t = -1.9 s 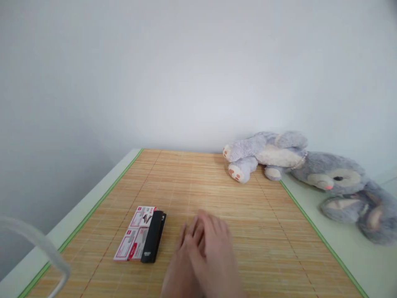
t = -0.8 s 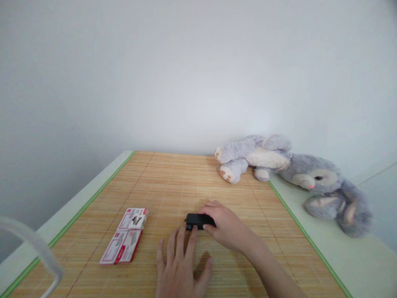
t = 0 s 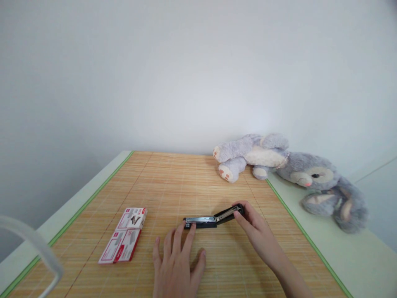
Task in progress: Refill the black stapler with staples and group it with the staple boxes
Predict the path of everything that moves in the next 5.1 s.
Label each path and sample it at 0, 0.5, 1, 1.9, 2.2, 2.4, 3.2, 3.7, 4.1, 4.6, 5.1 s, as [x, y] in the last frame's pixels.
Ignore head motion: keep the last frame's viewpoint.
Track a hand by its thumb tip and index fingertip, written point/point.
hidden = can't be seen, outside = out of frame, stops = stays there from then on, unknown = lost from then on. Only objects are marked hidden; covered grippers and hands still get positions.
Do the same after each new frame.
red and white staple box: [127, 246] [127, 246] [167, 250] [215, 252] [220, 248] [218, 247] [200, 249] [210, 246] [218, 245] [209, 249] [206, 251]
silver strip of staples: hidden hidden hidden hidden [203, 249] [203, 249] [206, 243] [209, 238] [206, 241] [206, 241] [201, 246]
left hand: [197, 249]/[196, 225] [180, 245]/[183, 230] [168, 260]/[175, 241] [198, 261]/[205, 245] [192, 258]/[196, 244] [193, 259]/[196, 244] [192, 260]/[196, 244] [192, 259]/[196, 244] [192, 259]/[196, 243] [203, 264]/[206, 244] [187, 228]/[186, 212]
right hand: [235, 211]/[233, 210] [244, 222]/[244, 212] [235, 251]/[230, 243] [223, 263]/[217, 242] [227, 260]/[220, 241] [217, 256]/[212, 248] [202, 249]/[198, 252] [218, 246]/[215, 248] [229, 254]/[227, 243] [218, 262]/[211, 250] [208, 254]/[204, 251]

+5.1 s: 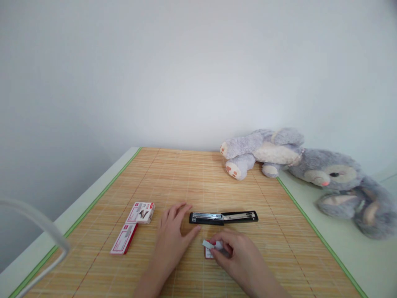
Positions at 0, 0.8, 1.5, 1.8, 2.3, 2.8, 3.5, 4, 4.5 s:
black stapler: [223, 218] [228, 227] [226, 228] [227, 227] [229, 228] [214, 228] [206, 228] [225, 223] [234, 226]
silver strip of staples: [208, 245] [212, 226] [210, 227] [206, 227] [207, 228] [207, 228] hidden hidden hidden
left hand: [194, 224]/[192, 209] [201, 237]/[202, 224] [200, 237]/[202, 224] [201, 236]/[202, 224] [200, 236]/[203, 225] [201, 237]/[203, 225] [202, 236]/[202, 224] [199, 230]/[200, 215] [215, 257]/[222, 229]
right hand: [215, 251]/[210, 248] [219, 230]/[215, 231] [222, 232]/[220, 230] [213, 239]/[211, 240] [263, 223]/[261, 209] [221, 224]/[225, 228] [203, 237]/[204, 232] [226, 226]/[228, 226] [233, 224]/[234, 218]

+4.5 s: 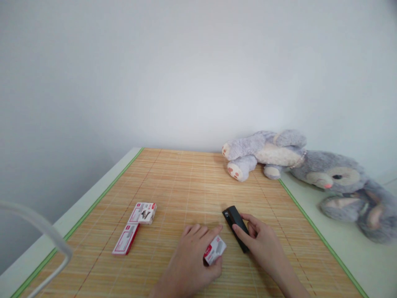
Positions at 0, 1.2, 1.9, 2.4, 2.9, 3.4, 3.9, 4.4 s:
black stapler: [236, 228] [227, 241] stops
white staple box with pink border: [136, 213] [136, 213] [136, 213] [136, 213] [138, 208] [214, 246] [215, 247] [214, 249]
small white box with stapler picture: [147, 213] [147, 213] [147, 213] [147, 213] [155, 205] stops
left hand: [217, 259]/[224, 231] [220, 268]/[221, 242] [137, 232]/[125, 221] [137, 228]/[132, 219] [149, 212]/[138, 203] [218, 254]/[209, 230] [211, 246]/[213, 236] [215, 271]/[210, 233]
right hand: [236, 225]/[236, 219] [229, 240]/[230, 249] [229, 240]/[229, 242] [229, 242]/[227, 240] stops

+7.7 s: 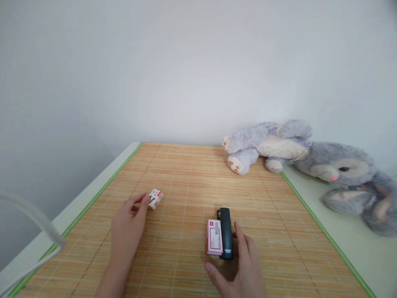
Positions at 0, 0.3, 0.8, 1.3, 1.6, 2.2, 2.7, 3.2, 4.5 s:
black stapler: [226, 233] [226, 233] [226, 233] [226, 233] [226, 233] [226, 231] [226, 231] [225, 231] [285, 221]
white staple box with pink border: [215, 236] [215, 236] [215, 236] [215, 236] [215, 236] [215, 234] [214, 234] [214, 234] [275, 225]
small white box with stapler picture: [154, 199] [170, 199] [209, 205] [213, 211] [212, 211] [214, 212] [214, 212] [213, 212] [266, 206]
left hand: [148, 198]/[146, 195] [166, 197]/[165, 196] [207, 203]/[207, 196] [211, 209]/[211, 202] [204, 210]/[205, 203] [215, 232]/[209, 214] [214, 232]/[207, 215] [213, 232]/[207, 214] [283, 236]/[258, 208]
right hand: [215, 257]/[236, 224] [214, 252]/[231, 223] [221, 254]/[224, 230] [221, 252]/[221, 230] [222, 257]/[222, 228] [223, 255]/[218, 229] [222, 253]/[219, 230] [223, 254]/[220, 227] [286, 244]/[277, 232]

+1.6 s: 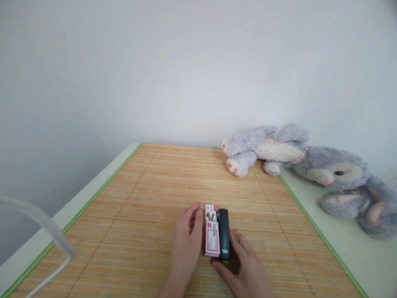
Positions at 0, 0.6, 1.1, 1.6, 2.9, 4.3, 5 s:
black stapler: [224, 233] [224, 232] [224, 233] [224, 232] [282, 223] stops
white staple box with pink border: [212, 238] [213, 236] [213, 236] [212, 236] [273, 227] stops
small white box with stapler picture: [211, 213] [212, 214] [212, 214] [212, 214] [263, 208] stops
left hand: [202, 212]/[204, 205] [213, 234]/[207, 216] [212, 233]/[206, 216] [211, 233]/[205, 216] [280, 239]/[256, 210] [267, 238]/[265, 211] [271, 246]/[268, 217]
right hand: [220, 259]/[221, 230] [221, 257]/[217, 231] [220, 254]/[217, 232] [221, 256]/[218, 229] [283, 246]/[274, 234] stops

